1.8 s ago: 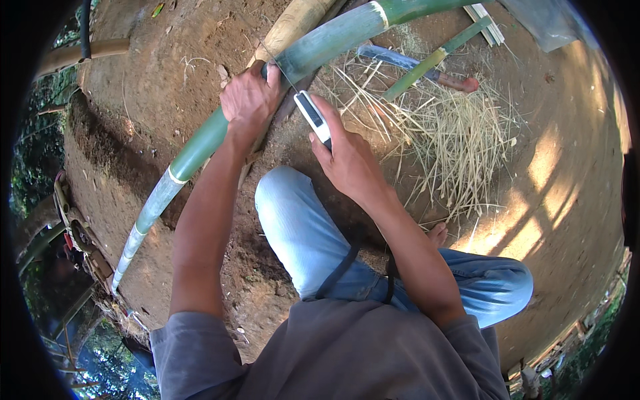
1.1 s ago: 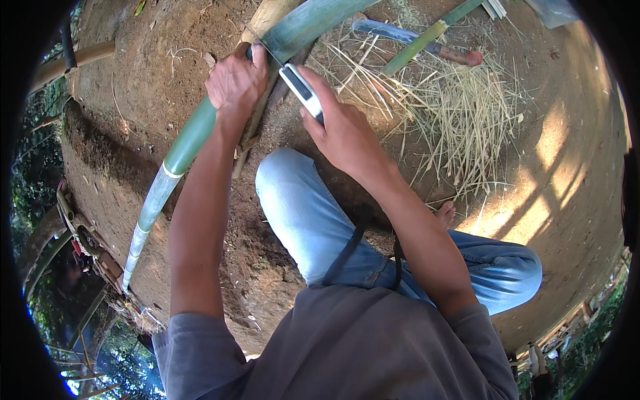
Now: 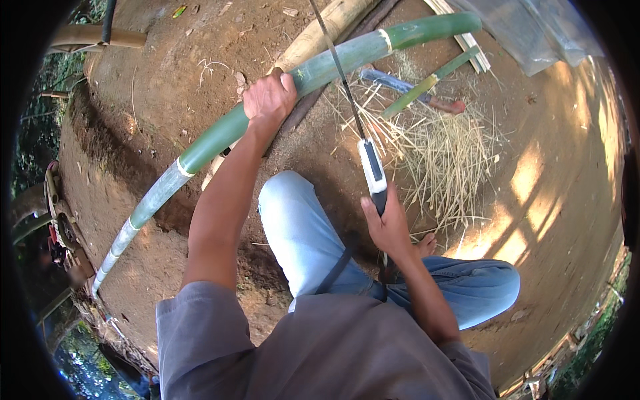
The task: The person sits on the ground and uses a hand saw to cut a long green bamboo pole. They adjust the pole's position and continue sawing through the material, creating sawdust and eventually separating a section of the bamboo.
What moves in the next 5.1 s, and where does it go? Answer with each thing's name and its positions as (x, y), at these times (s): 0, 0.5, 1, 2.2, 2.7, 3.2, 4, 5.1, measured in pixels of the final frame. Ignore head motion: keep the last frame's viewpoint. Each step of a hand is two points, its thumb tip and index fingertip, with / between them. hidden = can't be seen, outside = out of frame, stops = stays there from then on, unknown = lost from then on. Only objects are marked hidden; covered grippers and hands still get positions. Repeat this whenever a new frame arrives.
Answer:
hand saw with white and black handle: (370, 160) (349, 141) (347, 145) (340, 151) (326, 96) (333, 111) (325, 98) (337, 119)
left hand: (284, 75)/(279, 79) (305, 97)/(282, 76) stops
right hand: (363, 198)/(375, 179) (360, 175)/(360, 184) (357, 179)/(356, 183) (355, 186)/(358, 190) (337, 129)/(343, 137) (347, 148)/(351, 156) (340, 144)/(345, 149) (347, 161)/(353, 165)

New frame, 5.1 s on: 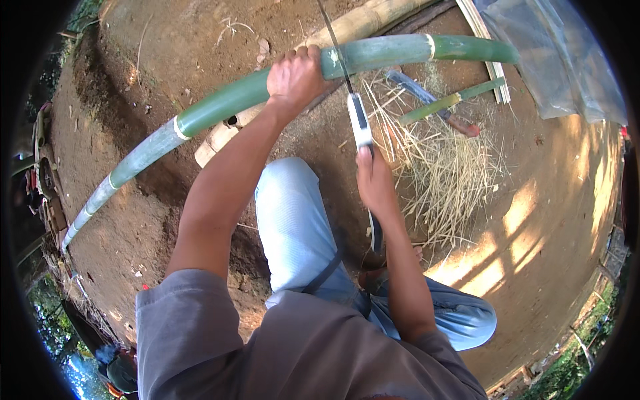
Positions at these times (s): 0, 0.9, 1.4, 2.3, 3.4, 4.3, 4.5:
long green bamboo pole: (216, 106) (208, 101) (217, 107) (208, 109) (210, 99) (265, 84) (264, 88)
hand saw with white and black handle: (358, 113) (351, 81) (357, 96) (360, 121) (356, 89) (351, 87) (374, 184)
left hand: (332, 80)/(309, 59) (327, 82)/(317, 64) (329, 84)/(313, 62) (319, 76)/(311, 63) stops
right hand: (360, 158)/(362, 163) (356, 115)/(355, 131) (364, 148)/(362, 152) (367, 165)/(367, 171) (360, 143)/(361, 145) (358, 139)/(357, 148) (368, 195)/(367, 195)

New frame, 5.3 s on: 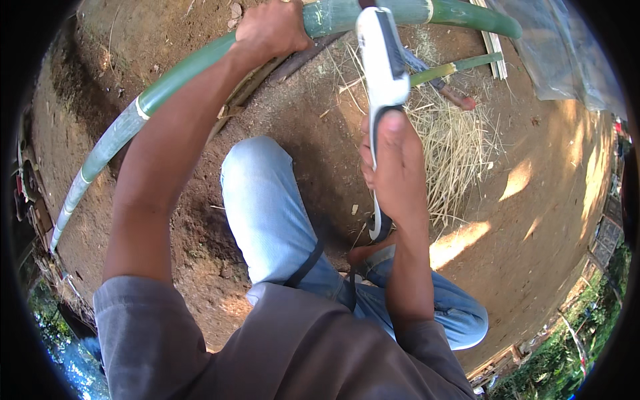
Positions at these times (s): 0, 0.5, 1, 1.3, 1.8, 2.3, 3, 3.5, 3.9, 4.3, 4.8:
hand saw with white and black handle: (382, 50) (353, 101) (353, 95) (345, 104) (329, 65) (344, 130) (345, 56) (349, 73) (367, 170) (370, 172) (346, 75)
left hand: (303, 36)/(289, 17) (321, 47)/(295, 17) (316, 38)/(295, 21) (310, 15)/(293, 23) (302, 10)/(275, 26) (296, 14)/(275, 20) (309, 22)/(299, 17) (314, 36)/(297, 15) (306, 48)/(285, 24) (308, 47)/(288, 24) (311, 44)/(288, 25)
right hand: (379, 107)/(360, 127) (360, 142)/(351, 154) (361, 134)/(355, 144) (354, 141)/(351, 144) (347, 116)/(347, 127) (355, 157)/(355, 154) (353, 113)/(349, 122) (356, 112)/(350, 129) (367, 185)/(363, 182) (362, 177)/(359, 173) (351, 129)/(351, 136)

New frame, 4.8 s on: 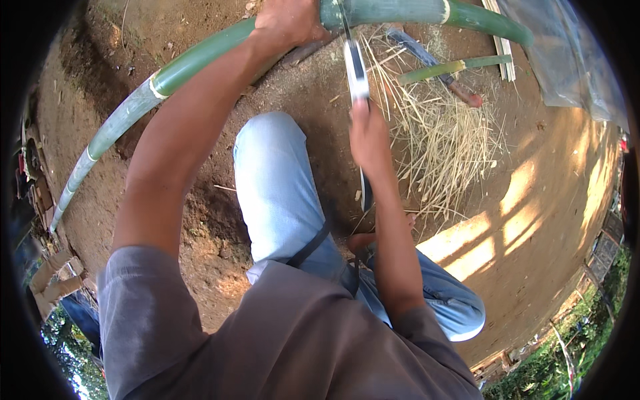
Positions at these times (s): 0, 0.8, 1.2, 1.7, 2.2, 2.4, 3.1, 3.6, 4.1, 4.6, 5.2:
long green bamboo pole: (195, 59) (197, 60) (173, 73) (200, 56) (198, 51) (196, 53) (197, 52) (198, 51) stops
hand saw with white and black handle: (355, 63) (456, 152) (438, 157) (413, 137) (367, 73) (359, 75) (349, 75) (349, 80) (351, 88) (334, 49) (351, 127)
left hand: (323, 32)/(302, 14) (319, 38)/(304, 10) (312, 39)/(304, 13) (309, 30)/outside outside outside/(296, 3) outside/(297, 0) outside/(295, 0) outside stops
right hand: (358, 113)/(357, 121) (445, 185)/(419, 191) (432, 190)/(413, 197) (408, 173)/(389, 182) (376, 112)/(365, 124) (369, 110)/(360, 120) (358, 111)/(356, 116) (357, 113)/(354, 120) (360, 119)/(359, 127) (347, 94)/(350, 104) (359, 146)/(359, 145)

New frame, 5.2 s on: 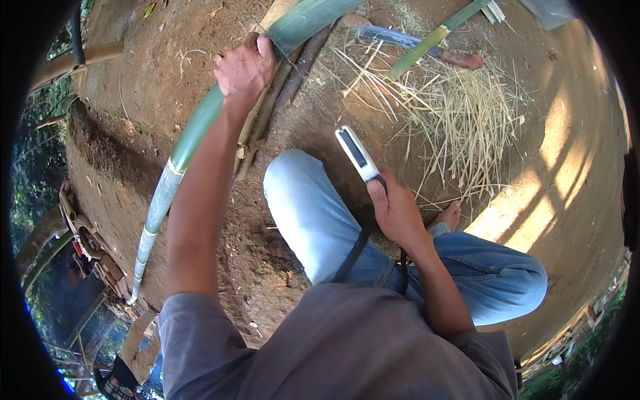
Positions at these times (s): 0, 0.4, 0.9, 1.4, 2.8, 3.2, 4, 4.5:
hand saw with white and black handle: (352, 148) (321, 74) (319, 58) (337, 93) (380, 164) (374, 96) (322, 83) (315, 90)
left hand: (263, 38)/(253, 43) (282, 58)/(258, 40) (285, 56)/(263, 42) (280, 63)/(258, 47) (285, 62)/(258, 46) (279, 59)/(256, 43) (280, 56)/(263, 39) (282, 55)/(262, 33)
right hand: (361, 167)/(370, 159) (341, 105)/(347, 121) (346, 103)/(349, 110) (358, 133)/(363, 145) (374, 177)/(375, 169) (377, 129)/(371, 149) (336, 113)/(334, 73) (330, 120)/(327, 76)

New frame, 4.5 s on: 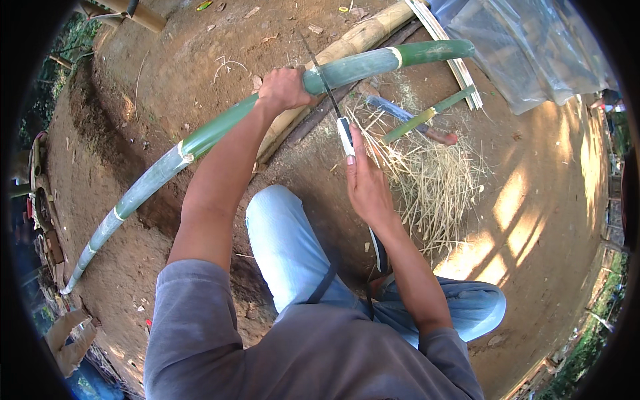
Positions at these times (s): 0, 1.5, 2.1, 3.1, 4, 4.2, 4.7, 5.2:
long green bamboo pole: (214, 130) (219, 125) (209, 133) (235, 115) (214, 134) (222, 126) (212, 122) (220, 124)
hand saw with white and black handle: (345, 133) (339, 102) (316, 104) (322, 107) (355, 155) (345, 111) (341, 111) (330, 92)
left hand: (313, 100)/(302, 76) (322, 99)/(304, 81) (304, 105)/(289, 89) (298, 100)/(291, 73) (308, 101)/(295, 84) (314, 96)/(302, 79) (315, 95)/(300, 78) (312, 93)/(298, 73)
right hand: (349, 158)/(357, 126) (340, 135)/(349, 102) (317, 129)/(324, 96) (322, 133)/(331, 100) (350, 173)/(360, 140) (345, 149)/(354, 114) (342, 147)/(351, 112) (329, 115)/(338, 82)

